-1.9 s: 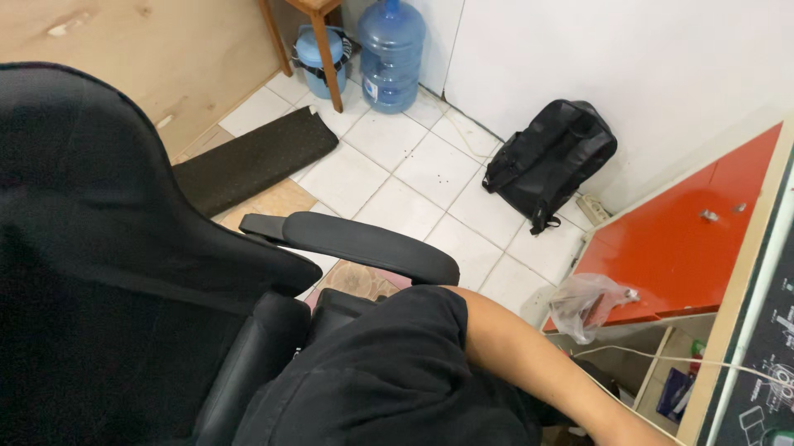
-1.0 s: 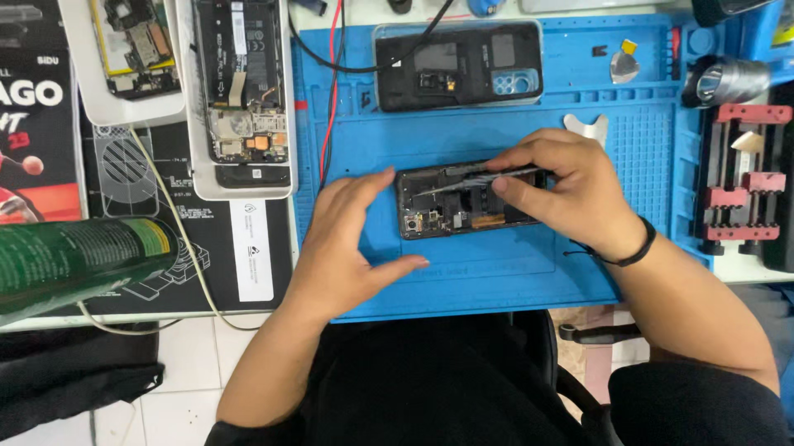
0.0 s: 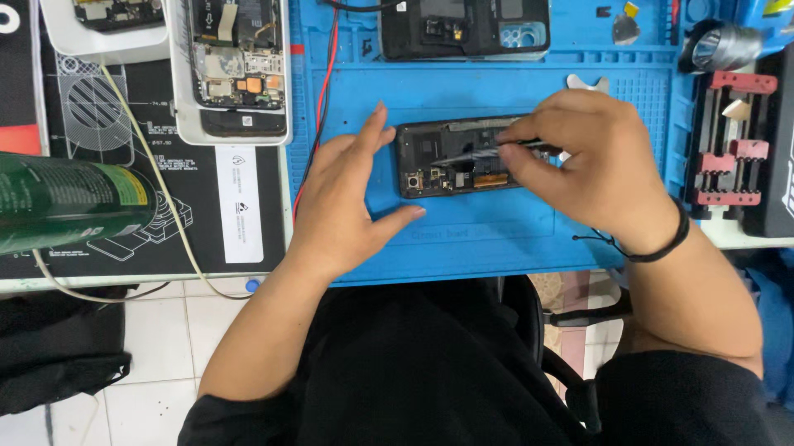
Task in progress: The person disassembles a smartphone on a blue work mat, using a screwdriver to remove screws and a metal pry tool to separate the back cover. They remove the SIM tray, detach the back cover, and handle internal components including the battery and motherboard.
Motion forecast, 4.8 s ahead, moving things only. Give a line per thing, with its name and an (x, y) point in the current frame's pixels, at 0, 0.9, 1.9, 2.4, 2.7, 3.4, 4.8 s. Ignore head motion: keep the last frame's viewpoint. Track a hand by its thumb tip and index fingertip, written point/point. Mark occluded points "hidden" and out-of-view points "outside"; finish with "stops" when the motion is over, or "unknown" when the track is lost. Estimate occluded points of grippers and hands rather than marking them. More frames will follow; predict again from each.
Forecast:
silver precision screwdriver: (490, 154) (456, 175) hidden hidden hidden (491, 162) (489, 123)
left hand: (416, 217)/(375, 107) (415, 213)/(382, 113) (415, 214)/(387, 116) (415, 211)/(387, 118) (415, 210)/(389, 120) (419, 210)/(407, 149) (419, 210)/(379, 107)
right hand: (504, 157)/(507, 142) (470, 180)/(474, 177) (447, 200)/(483, 196) (461, 176)/(421, 157) (452, 184)/(419, 155) (508, 178)/(501, 154) (469, 124)/(479, 115)

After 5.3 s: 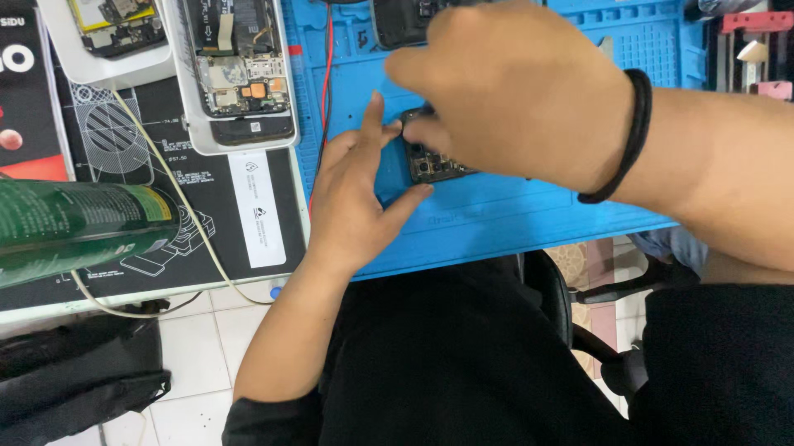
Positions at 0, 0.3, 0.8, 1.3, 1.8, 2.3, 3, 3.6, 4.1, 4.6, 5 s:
silver precision screwdriver: (489, 95) (494, 96) (471, 110) (469, 111) (472, 110) (465, 117) (469, 101) (469, 90) (488, 137) (491, 132) (504, 118)
left hand: (425, 193)/(373, 94) (422, 180)/(375, 102) (429, 189)/(382, 103) (428, 190)/(377, 98) (428, 191)/(375, 100) (425, 191)/(372, 98) (425, 191)/(370, 98) (423, 196)/(374, 98) (424, 197)/(378, 101) (424, 197)/(377, 102) (422, 185)/(395, 127)
right hand: (429, 114)/(416, 88) (495, 88)/(498, 73) (481, 103)/(484, 102) (478, 105)/(484, 106) (479, 104)/(482, 105) (478, 112)/(481, 110) (481, 86)/(486, 93) (484, 83)/(480, 75) (488, 124)/(500, 113) (502, 123)/(512, 113) (519, 104)/(533, 102)

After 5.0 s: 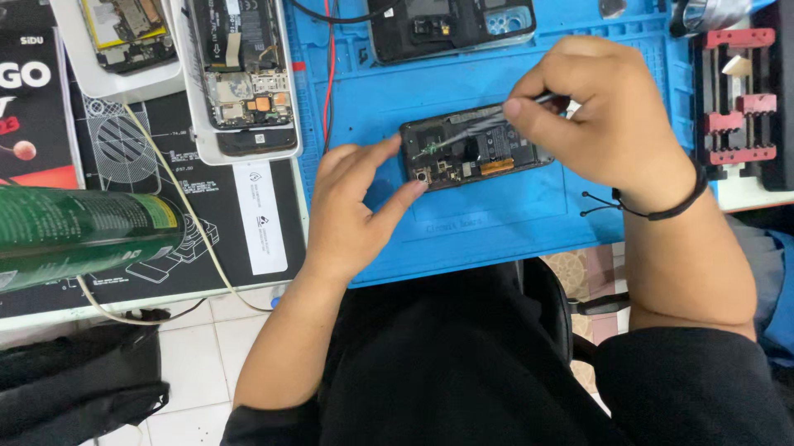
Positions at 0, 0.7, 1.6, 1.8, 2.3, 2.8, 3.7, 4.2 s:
silver precision screwdriver: (494, 123) (471, 147) (467, 100) (465, 100) (466, 84) (466, 100) (460, 92) (446, 86)
left hand: (421, 191)/(393, 136) (411, 180)/(403, 154) (431, 206)/(365, 105) (427, 202)/(362, 106) (428, 197)/(363, 102) (425, 197)/(360, 104) (432, 206)/(375, 107) (427, 204)/(392, 122)
right hand: (509, 110)/(522, 108) (488, 138)/(493, 132) (474, 76)/(484, 84) (484, 76)/(494, 86) (482, 67)/(493, 77) (479, 80)/(494, 92) (562, 83)/(568, 69) (466, 91)/(466, 79)

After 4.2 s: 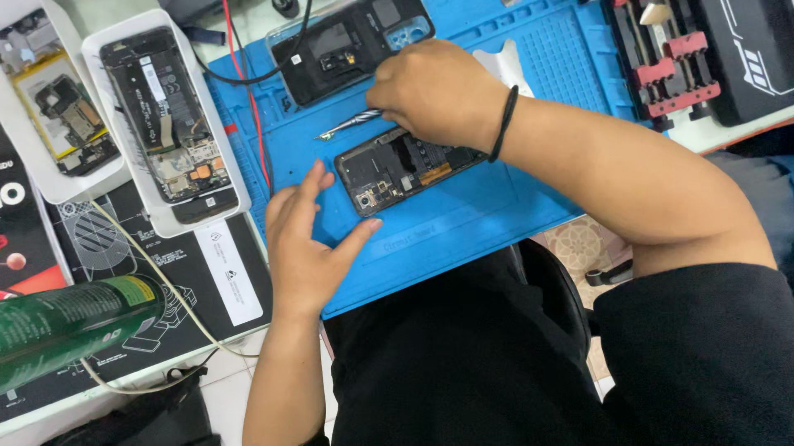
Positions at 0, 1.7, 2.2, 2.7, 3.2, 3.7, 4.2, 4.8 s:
opened black smartphone: (409, 165) (409, 165) (409, 165) (409, 165) (409, 165) (409, 165) (395, 171) (387, 152)
silver precision screwdriver: (362, 119) (471, 88) (430, 96) (395, 102) (396, 100) (399, 107) stops
left hand: (375, 227)/(320, 164) (327, 215)/(288, 230) (335, 286)/(260, 279) unknown
right hand: (386, 118)/(383, 107) (474, 87)/(486, 70) unknown

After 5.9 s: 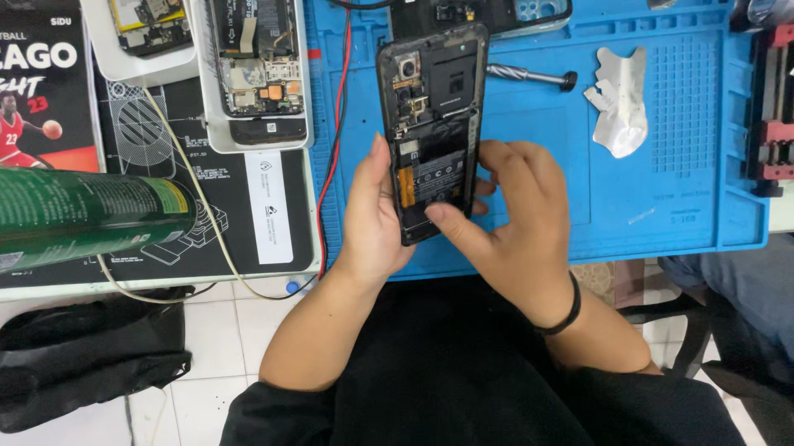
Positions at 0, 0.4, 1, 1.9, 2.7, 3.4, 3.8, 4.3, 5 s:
opened black smartphone: (433, 134) (448, 137) (460, 141) (461, 148) (495, 138) (450, 124) (435, 128) (399, 135) (411, 129)
left hand: (375, 137)/(457, 139) (393, 155)/(441, 144) (408, 167)/(453, 160) (437, 183)/(477, 146) (447, 179)/(437, 76) (453, 160)/(447, 128) (465, 153)/(432, 112) (438, 161)/(408, 114) (442, 165)/(409, 111)
right hand: (430, 207)/(480, 145) (427, 173)/(432, 158) (432, 168)/(448, 154) (522, 140)/(521, 109) (558, 153)/(549, 105) (474, 200)/(494, 151) (479, 216)/(490, 174) (530, 199)/(535, 172) (515, 62)/(523, 40)

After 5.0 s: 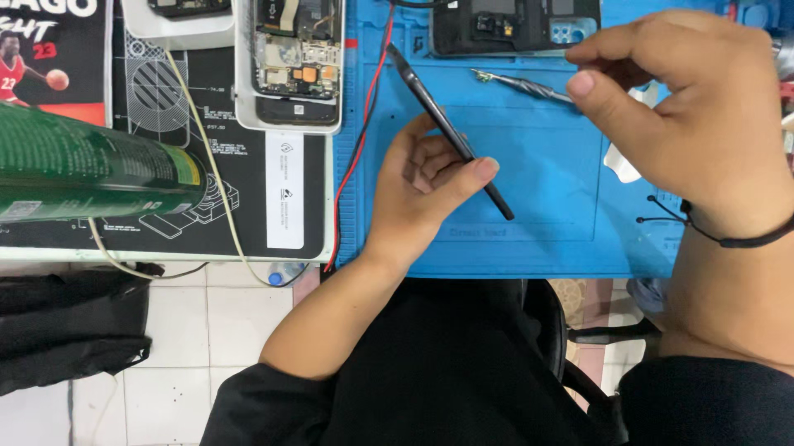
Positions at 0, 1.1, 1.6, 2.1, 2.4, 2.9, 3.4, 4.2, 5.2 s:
opened black smartphone: (449, 131) (458, 159) (457, 157) (474, 121) (461, 130) (453, 132) (454, 128) (454, 132) (465, 142)
left hand: (481, 170)/(446, 114) (482, 188)/(453, 139) (476, 185)/(452, 136) (499, 155)/(470, 103) (492, 160)/(458, 115) (496, 162)/(447, 116) (499, 161)/(451, 117) (497, 162)/(451, 118) (503, 169)/(455, 123)
right hand: (578, 79)/(589, 59) outside unknown

